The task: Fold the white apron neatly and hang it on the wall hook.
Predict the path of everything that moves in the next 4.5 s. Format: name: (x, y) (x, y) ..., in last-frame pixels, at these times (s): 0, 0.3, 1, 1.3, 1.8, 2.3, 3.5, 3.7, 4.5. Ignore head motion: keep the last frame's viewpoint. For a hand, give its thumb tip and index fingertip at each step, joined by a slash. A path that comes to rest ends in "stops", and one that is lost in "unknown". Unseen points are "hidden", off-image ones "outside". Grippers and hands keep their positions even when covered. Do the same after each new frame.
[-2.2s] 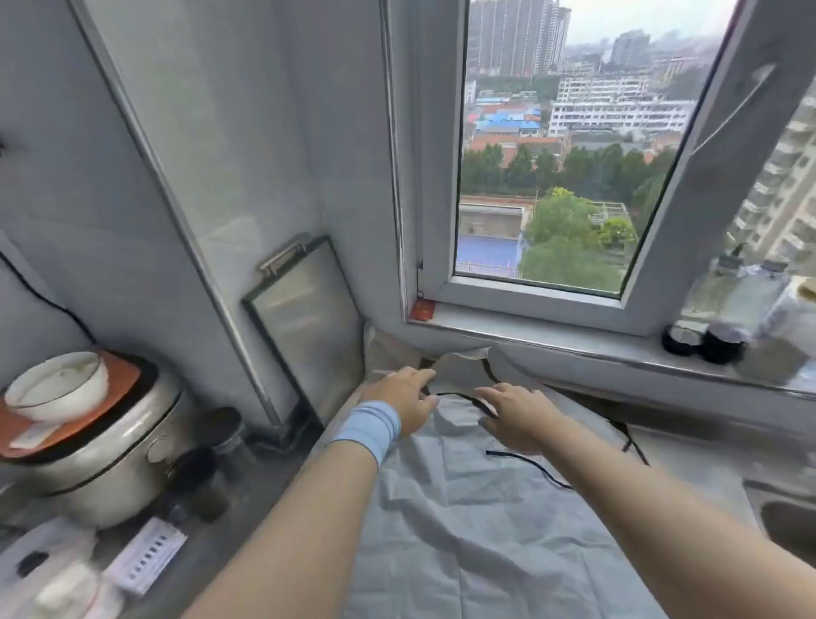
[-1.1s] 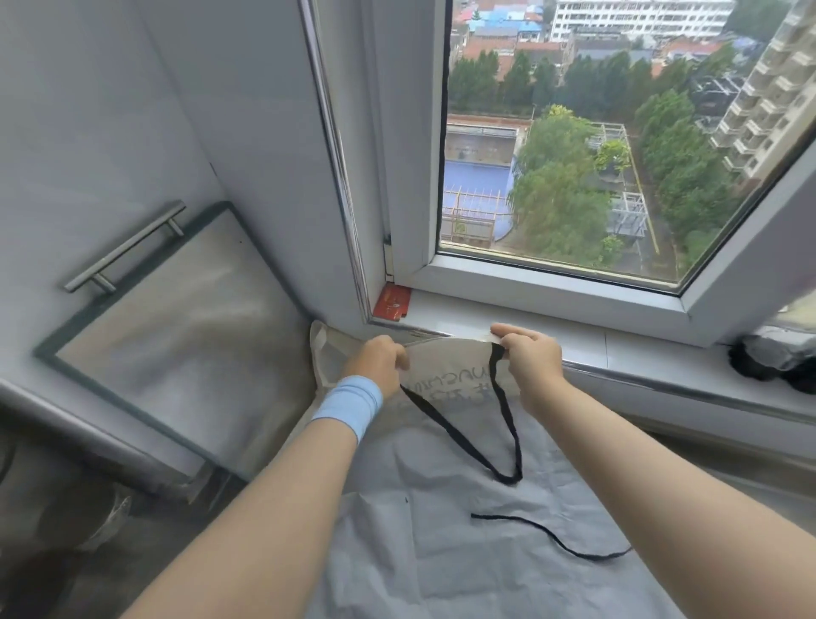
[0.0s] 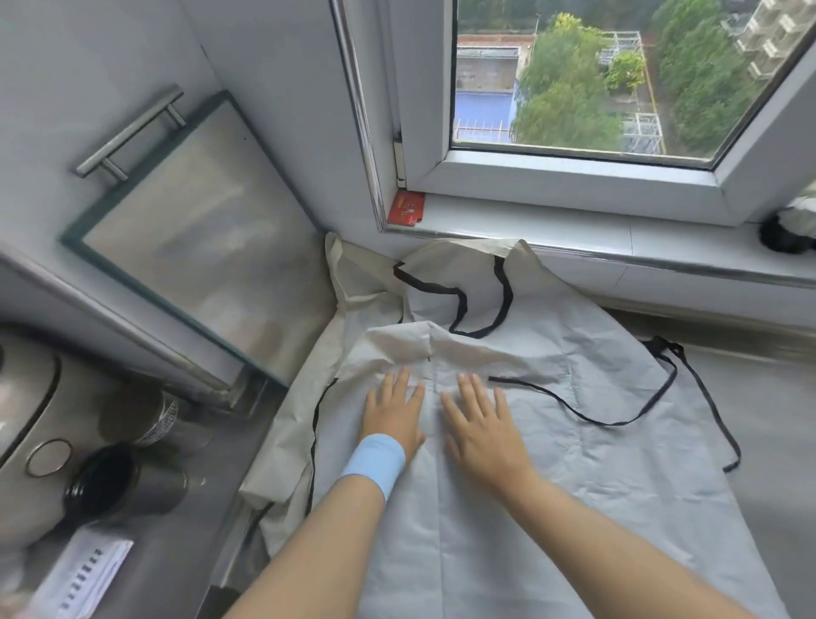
white apron with black straps: (535, 440) (521, 450) (500, 504) (494, 507) (482, 489) (488, 505) (571, 563) (612, 569) (572, 479)
left hand: (423, 428)/(419, 381) (373, 476)/(373, 451) (321, 571)/(314, 586) (273, 592)/(282, 589) (263, 564)/(275, 568) (312, 568)/(319, 545) outside/(397, 589) outside/(531, 565) (457, 475)/(474, 463)
right hand: (453, 443)/(456, 414) (435, 475)/(440, 440) (434, 613)/(436, 548) (417, 595)/(414, 565) (289, 529)/(299, 556) (408, 509)/(408, 522) outside (574, 566)/(550, 590) (576, 511)/(556, 491)

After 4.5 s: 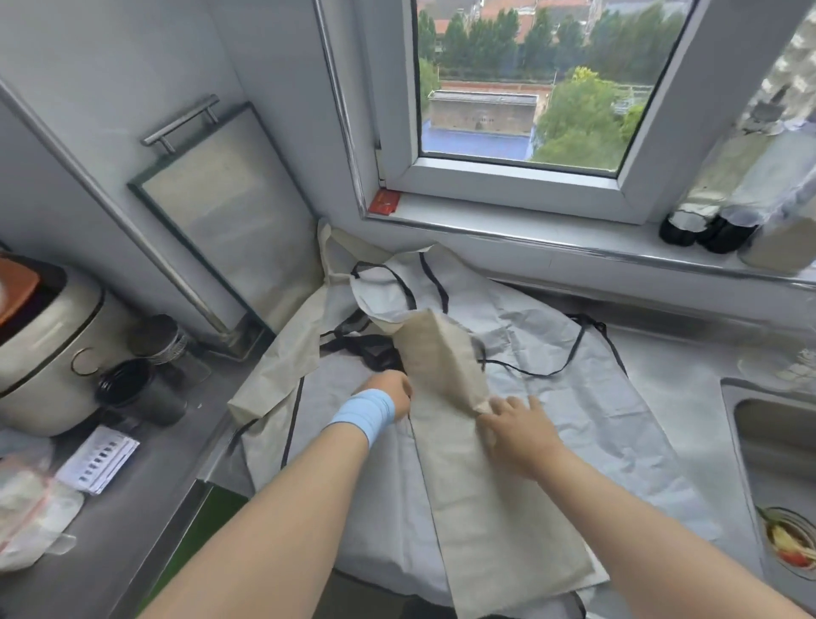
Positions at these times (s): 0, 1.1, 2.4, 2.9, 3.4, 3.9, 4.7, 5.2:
white apron with black straps: (491, 408) (445, 372) (405, 374) (423, 385) (445, 401) (462, 416) (401, 433) (392, 408)
left hand: (397, 396)/(414, 392) (372, 307)/(363, 280) (349, 313)/(349, 304) (388, 374)/(396, 340) (424, 410)/(414, 353) (458, 474)/(459, 437) (425, 392)/(422, 416) (340, 428)/(341, 423)
right hand: (492, 435)/(483, 426) (386, 293)/(393, 299) (396, 304)/(383, 289) (428, 392)/(437, 368) (452, 450)/(458, 422) (542, 487)/(565, 453) (398, 482)/(418, 479) (402, 458)/(400, 448)

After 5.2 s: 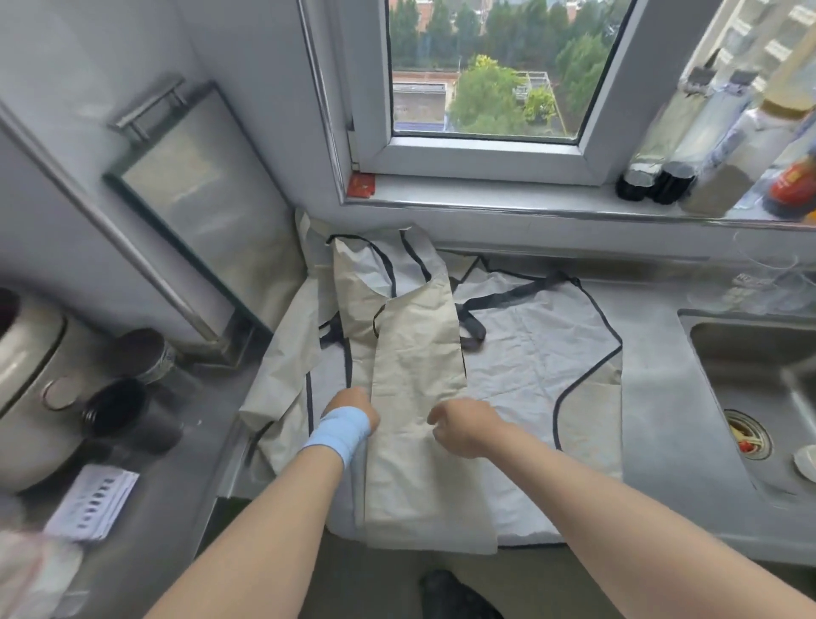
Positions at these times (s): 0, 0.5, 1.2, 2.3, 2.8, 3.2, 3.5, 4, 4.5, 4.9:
white apron with black straps: (414, 383) (411, 356) (396, 335) (396, 327) (404, 351) (403, 367) (405, 378) (407, 393) (398, 375) (387, 383)
left hand: (367, 413)/(364, 408) (354, 278)/(333, 267) (333, 247)/(329, 225) (328, 279)/(331, 281) (341, 307)/(334, 294) (377, 385)/(379, 348) (390, 407)/(398, 392) (438, 499)/(426, 443) (394, 464)/(406, 430) (364, 480)/(359, 455)
right hand: (436, 427)/(429, 419) (440, 285)/(442, 270) (392, 254)/(406, 244) (439, 265)/(437, 272) (432, 277)/(444, 267) (414, 368)/(411, 346) (444, 417)/(432, 397) (459, 487)/(467, 487) (446, 437)/(406, 398) (423, 398)/(439, 417)

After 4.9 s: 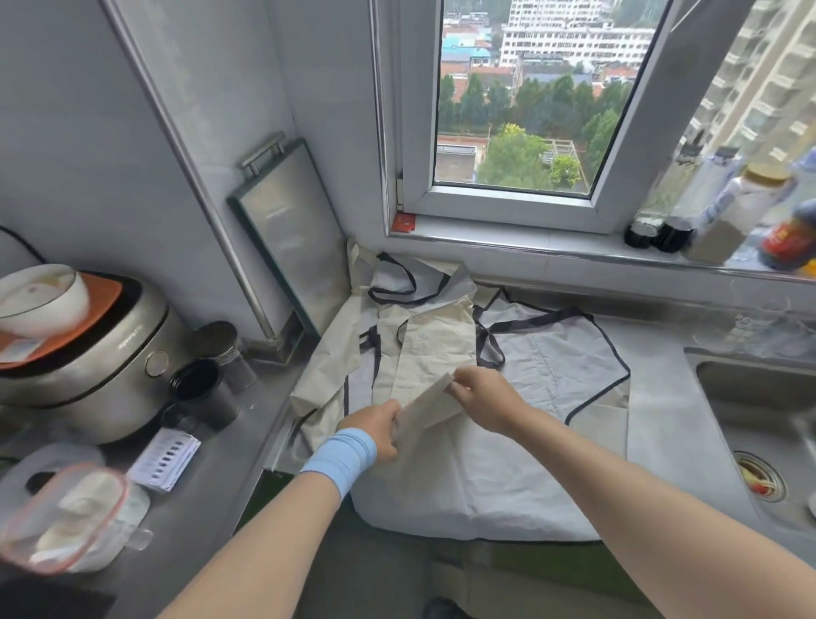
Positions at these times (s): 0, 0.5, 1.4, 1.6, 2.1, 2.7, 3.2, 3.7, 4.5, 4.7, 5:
white apron with black straps: (421, 370) (441, 374) (444, 364) (446, 370) (451, 357) (441, 358) (436, 356) (441, 370) (442, 370) (445, 367) (441, 362)
left hand: (395, 450)/(392, 429) (409, 368)/(416, 363) (446, 330)/(453, 318) (469, 324)/(467, 324) (463, 300)/(466, 306) (403, 360)/(394, 358) (400, 373)/(398, 384) (405, 408)/(388, 402) (382, 306)/(384, 302) (382, 306)/(378, 311) (388, 305)/(386, 305)
right hand: (449, 385)/(462, 400) (498, 372)/(493, 376) (489, 323)/(472, 305) (473, 313)/(467, 313) (468, 326)/(478, 331) (481, 350)/(488, 349) (483, 367)/(487, 375) (492, 397)/(502, 391) (442, 315)/(428, 306) (413, 293)/(397, 286) (391, 288)/(386, 294)

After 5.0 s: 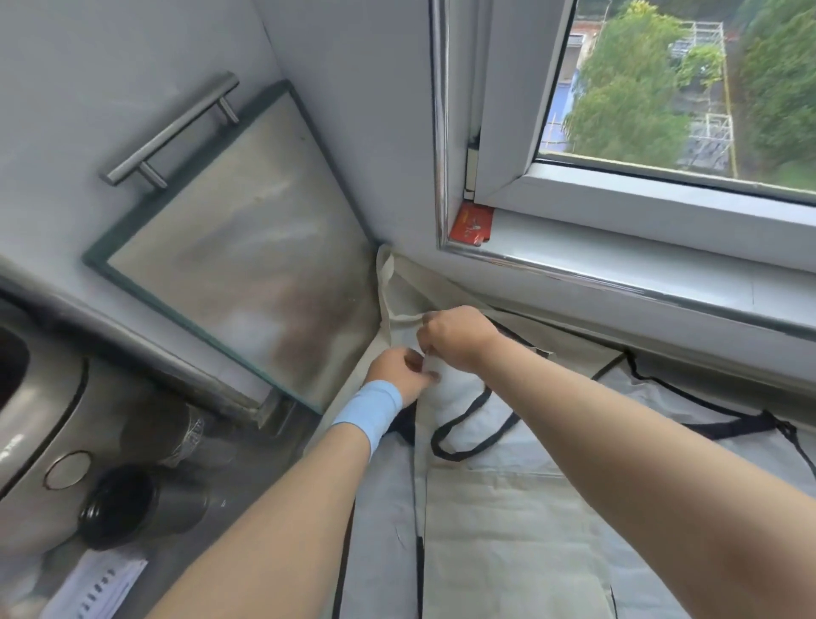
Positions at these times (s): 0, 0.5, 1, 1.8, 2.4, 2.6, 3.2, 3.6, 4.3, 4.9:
white apron with black straps: (504, 498) (493, 478) (497, 467) (494, 496) (498, 484) (490, 474) (488, 501) outside (493, 512) (485, 502)
left hand: (430, 376)/(426, 372) (421, 348)/(429, 327) (453, 347)/(454, 352) (438, 460)/(445, 451) (473, 498)/(483, 472) (457, 536)/(478, 478) outside/(475, 582) outside/(446, 617) (447, 438)/(445, 417) (484, 488)/(479, 434)
right hand: (439, 340)/(430, 347) (510, 394)/(493, 384) (512, 314)/(516, 331) (556, 485)/(560, 473) (547, 482)/(529, 438) (561, 565)/(532, 532) outside/(517, 577) outside (532, 448)/(538, 445) (494, 484)/(488, 436)

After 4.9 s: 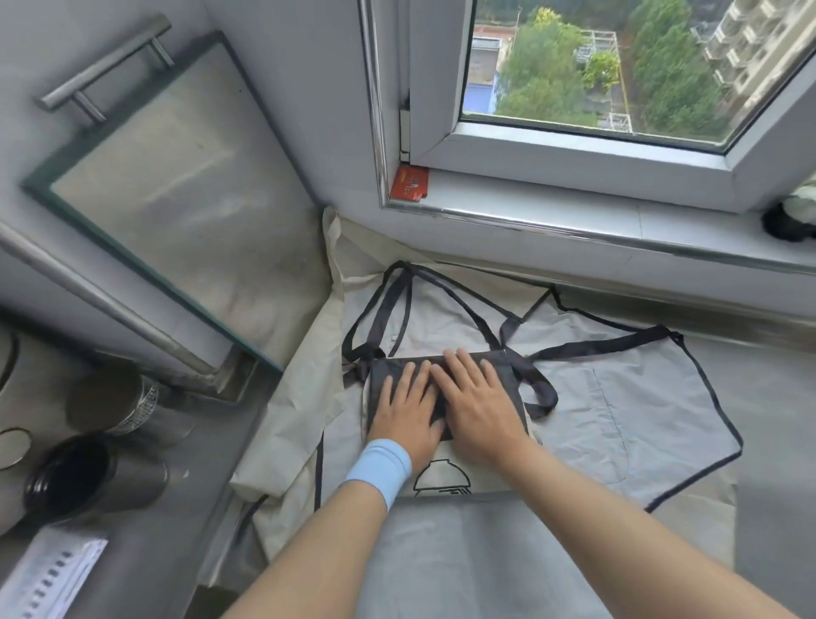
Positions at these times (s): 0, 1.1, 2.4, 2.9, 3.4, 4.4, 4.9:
white apron with black straps: (444, 428) (441, 408) (440, 382) (437, 385) (434, 379) (430, 371) (426, 359)
left hand: (442, 415)/(434, 370) (402, 444)/(404, 441) (432, 392)/(431, 376) (402, 392)/(419, 386) (407, 402)/(402, 397) (403, 400)/(397, 381) (389, 354)/(388, 346)
right hand: (450, 410)/(442, 372) (477, 424)/(491, 433) (457, 366)/(451, 348) (468, 387)/(455, 364) (459, 389)/(467, 388) (470, 380)/(472, 372) (465, 340)/(462, 335)

